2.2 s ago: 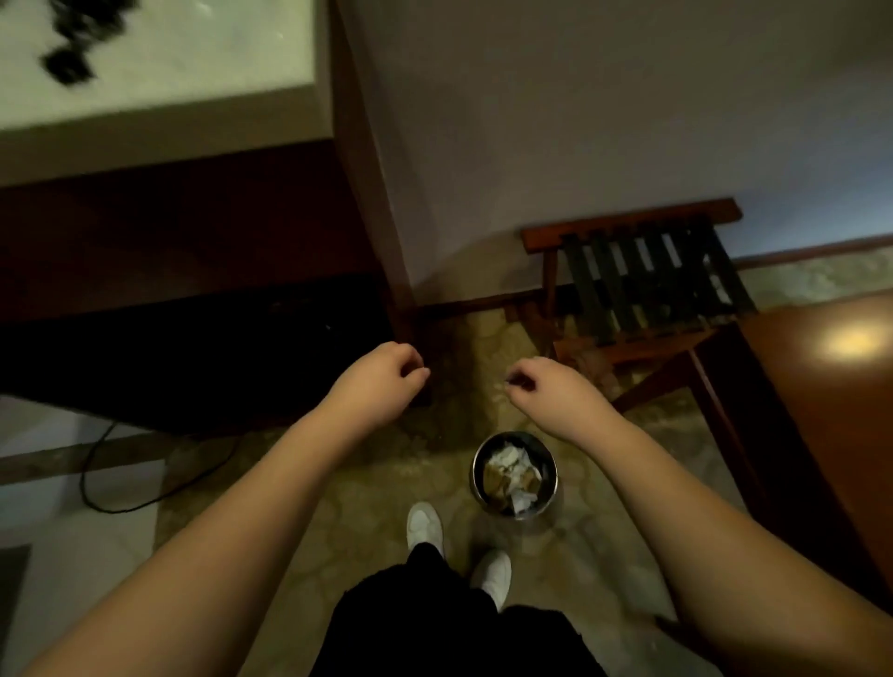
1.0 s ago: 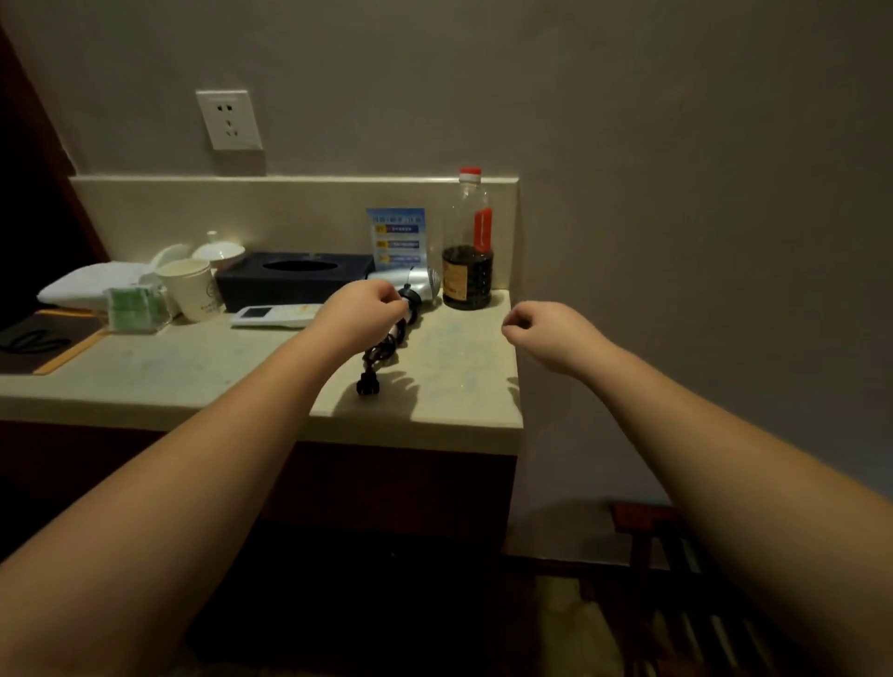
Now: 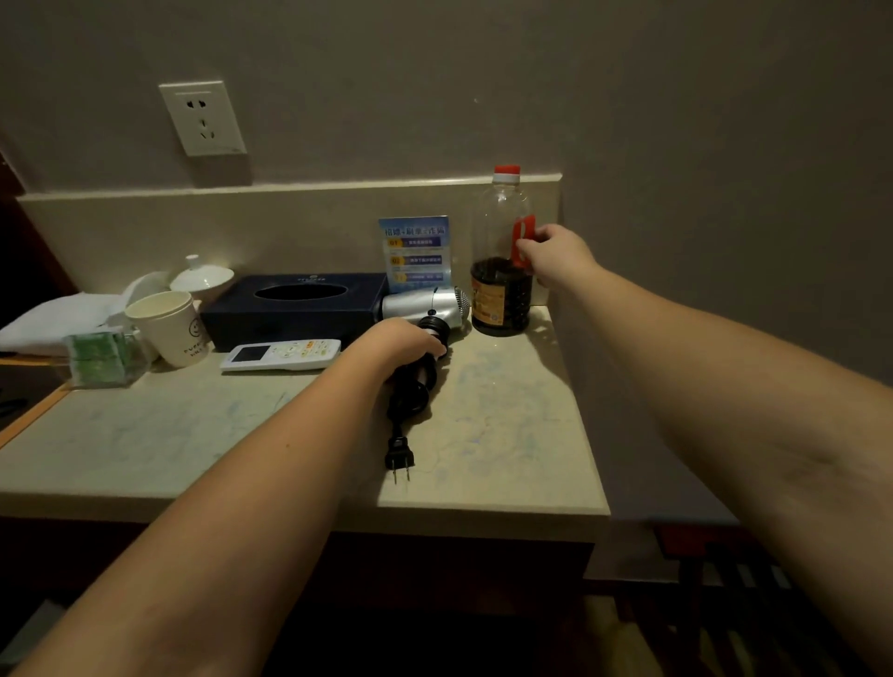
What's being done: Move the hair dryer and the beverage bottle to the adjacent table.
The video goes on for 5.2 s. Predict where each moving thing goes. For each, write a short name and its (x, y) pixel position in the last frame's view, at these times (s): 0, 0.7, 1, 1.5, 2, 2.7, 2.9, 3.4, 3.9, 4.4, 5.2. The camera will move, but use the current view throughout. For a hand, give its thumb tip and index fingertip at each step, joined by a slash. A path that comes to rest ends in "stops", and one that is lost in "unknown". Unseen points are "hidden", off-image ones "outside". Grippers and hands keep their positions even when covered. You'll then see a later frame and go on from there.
silver hair dryer with black cord: (431, 327) (428, 318) (432, 289) (544, 319) (809, 433) outside outside outside outside outside outside
red-capped bottle of dark liquid: (502, 257) (505, 258) (534, 208) (724, 266) outside outside outside outside outside outside outside
left hand: (448, 354)/(422, 349) (444, 340)/(426, 345) (447, 316)/(437, 330) (560, 362)/(548, 360) (875, 502)/(843, 483) outside outside outside outside outside outside
right hand: (521, 237)/(523, 235) (518, 236)/(518, 229) (558, 187)/(554, 181) (795, 251)/(769, 246) outside outside outside outside outside outside outside

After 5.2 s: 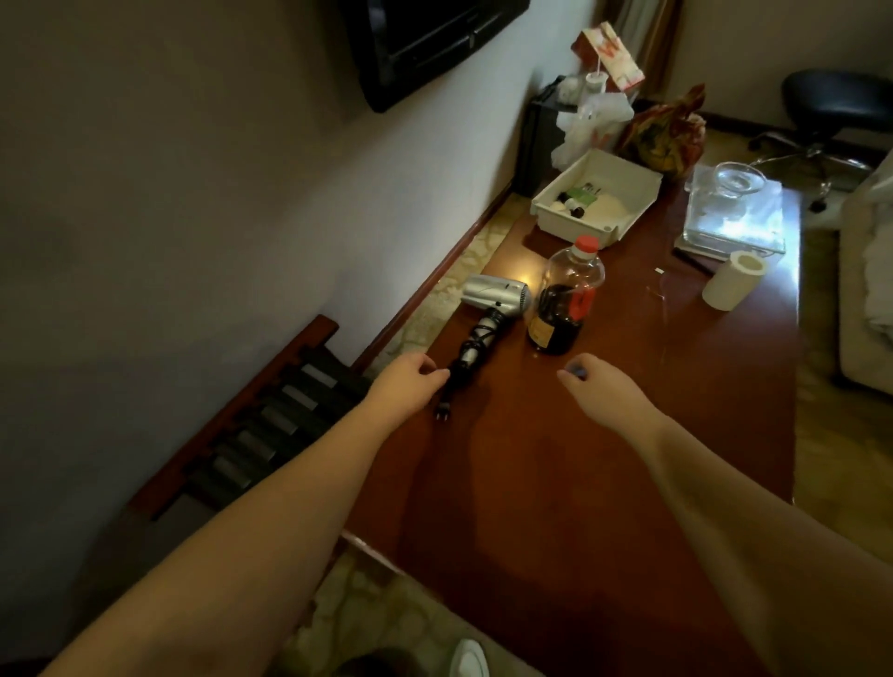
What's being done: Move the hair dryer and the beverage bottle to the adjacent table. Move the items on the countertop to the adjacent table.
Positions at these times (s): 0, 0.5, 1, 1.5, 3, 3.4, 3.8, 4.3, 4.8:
left hand: (449, 367)/(436, 362) outside/(81, 664) unknown
right hand: (560, 369)/(563, 369) (226, 601)/(242, 567) outside unknown

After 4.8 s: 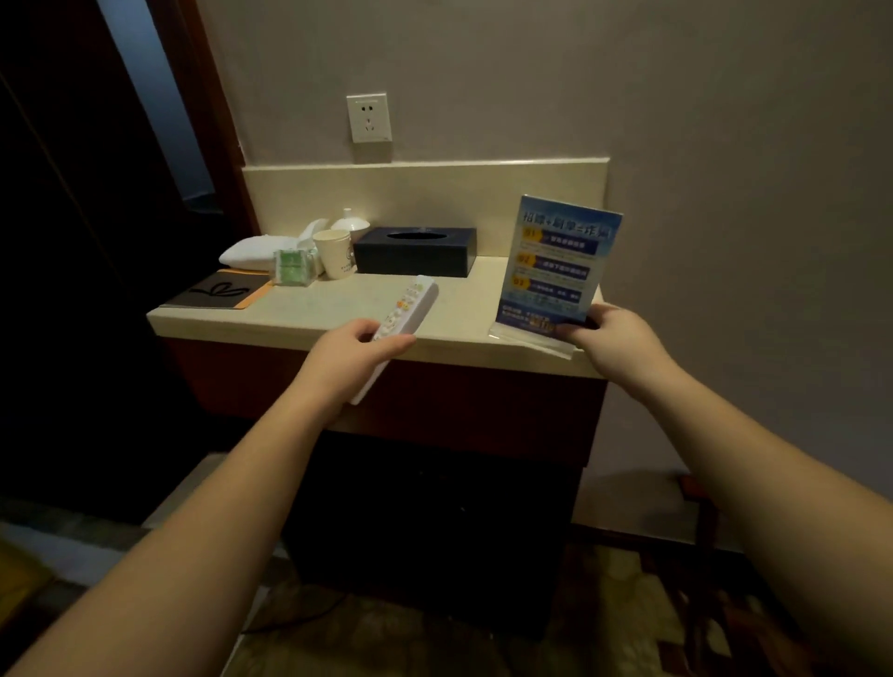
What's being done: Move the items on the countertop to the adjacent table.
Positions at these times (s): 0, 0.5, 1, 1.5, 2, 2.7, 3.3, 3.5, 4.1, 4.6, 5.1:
white remote control: (396, 331) (545, 445) outside outside outside outside outside outside outside stops
blue sign in acrylic stand: (554, 274) (700, 452) outside outside hidden outside outside outside outside stops
left hand: (412, 328)/(387, 315) (571, 452)/(536, 427) outside outside outside outside outside outside outside outside outside/(860, 639)
right hand: (554, 322)/(556, 308) (700, 499)/(691, 478) outside outside unknown

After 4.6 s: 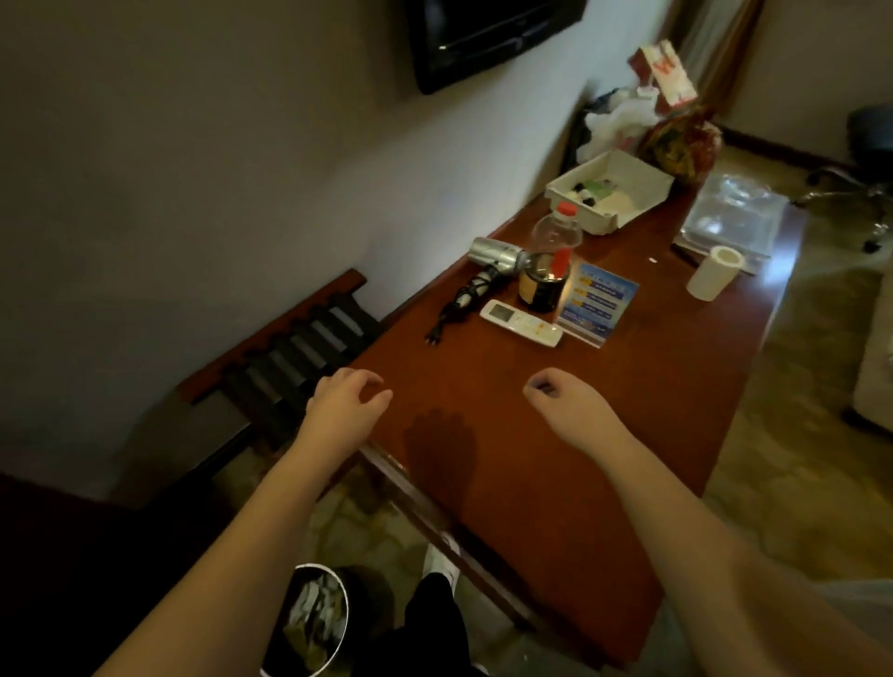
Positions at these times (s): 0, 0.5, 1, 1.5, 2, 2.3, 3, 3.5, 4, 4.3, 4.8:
left hand: (391, 384)/(383, 371) (17, 649)/(17, 626) outside unknown
right hand: (524, 384)/(521, 384) (214, 551)/(220, 533) outside unknown

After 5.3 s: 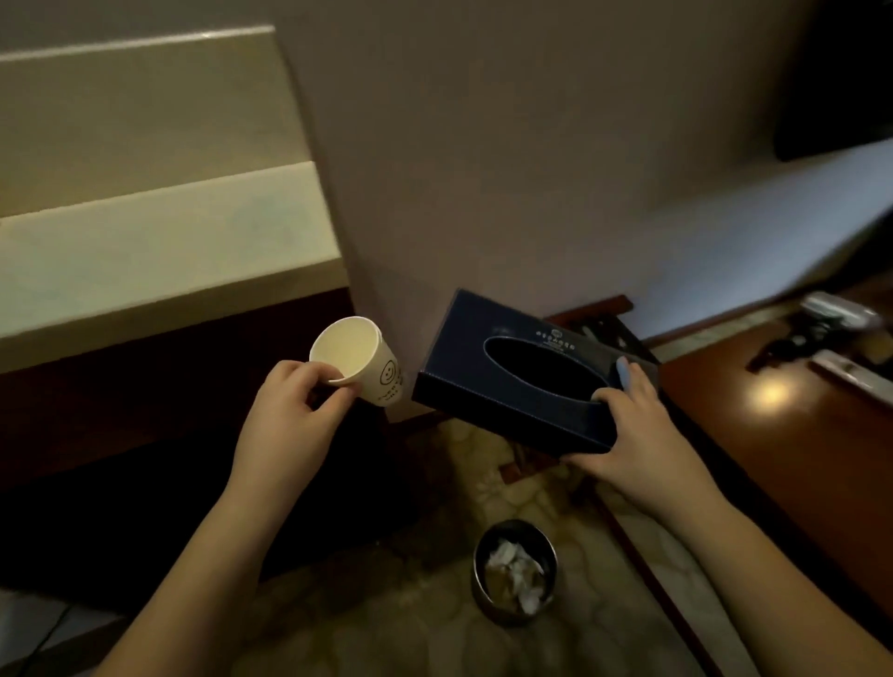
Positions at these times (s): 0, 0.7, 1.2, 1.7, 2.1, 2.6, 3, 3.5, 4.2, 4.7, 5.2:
white paper cup: (359, 360) (744, 409) outside outside outside outside outside outside outside outside hidden
dark navy tissue box: (533, 380) outside outside outside outside outside outside outside outside outside hidden
left hand: (353, 377)/(346, 370) (747, 421)/(731, 408) outside/(879, 404) outside outside outside outside outside (827, 414)/(800, 398) (579, 463)/(555, 452) (247, 586)/(230, 558)
right hand: (557, 451)/(579, 402) outside outside outside outside outside outside outside outside (749, 483)/(728, 466) (419, 510)/(413, 487)

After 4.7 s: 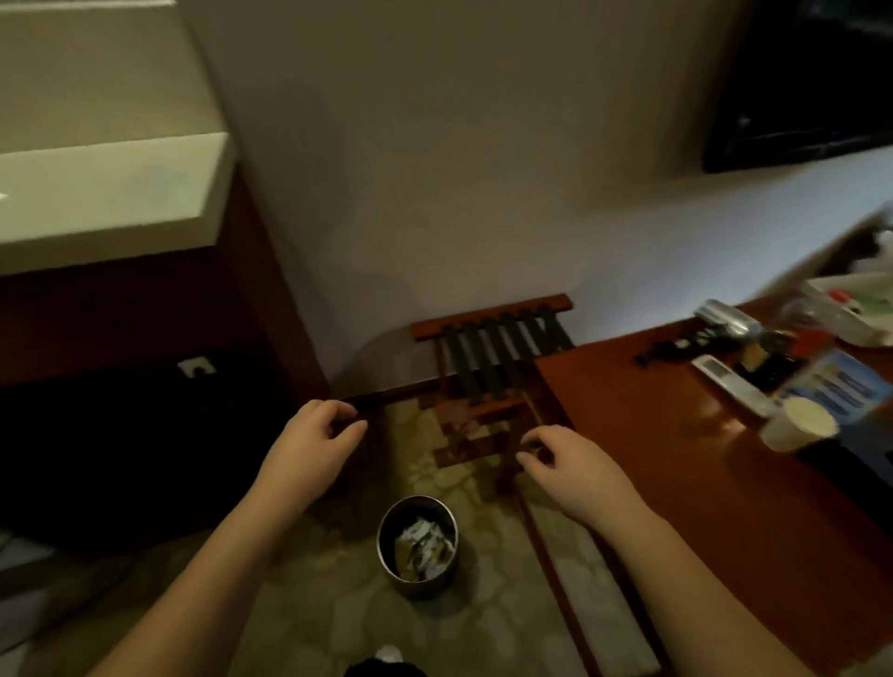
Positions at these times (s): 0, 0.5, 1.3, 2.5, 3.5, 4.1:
left hand: (365, 411)/(358, 403) (34, 470)/(35, 450) outside outside outside outside
right hand: (514, 446)/(514, 434) (212, 433)/(224, 418) outside outside outside outside

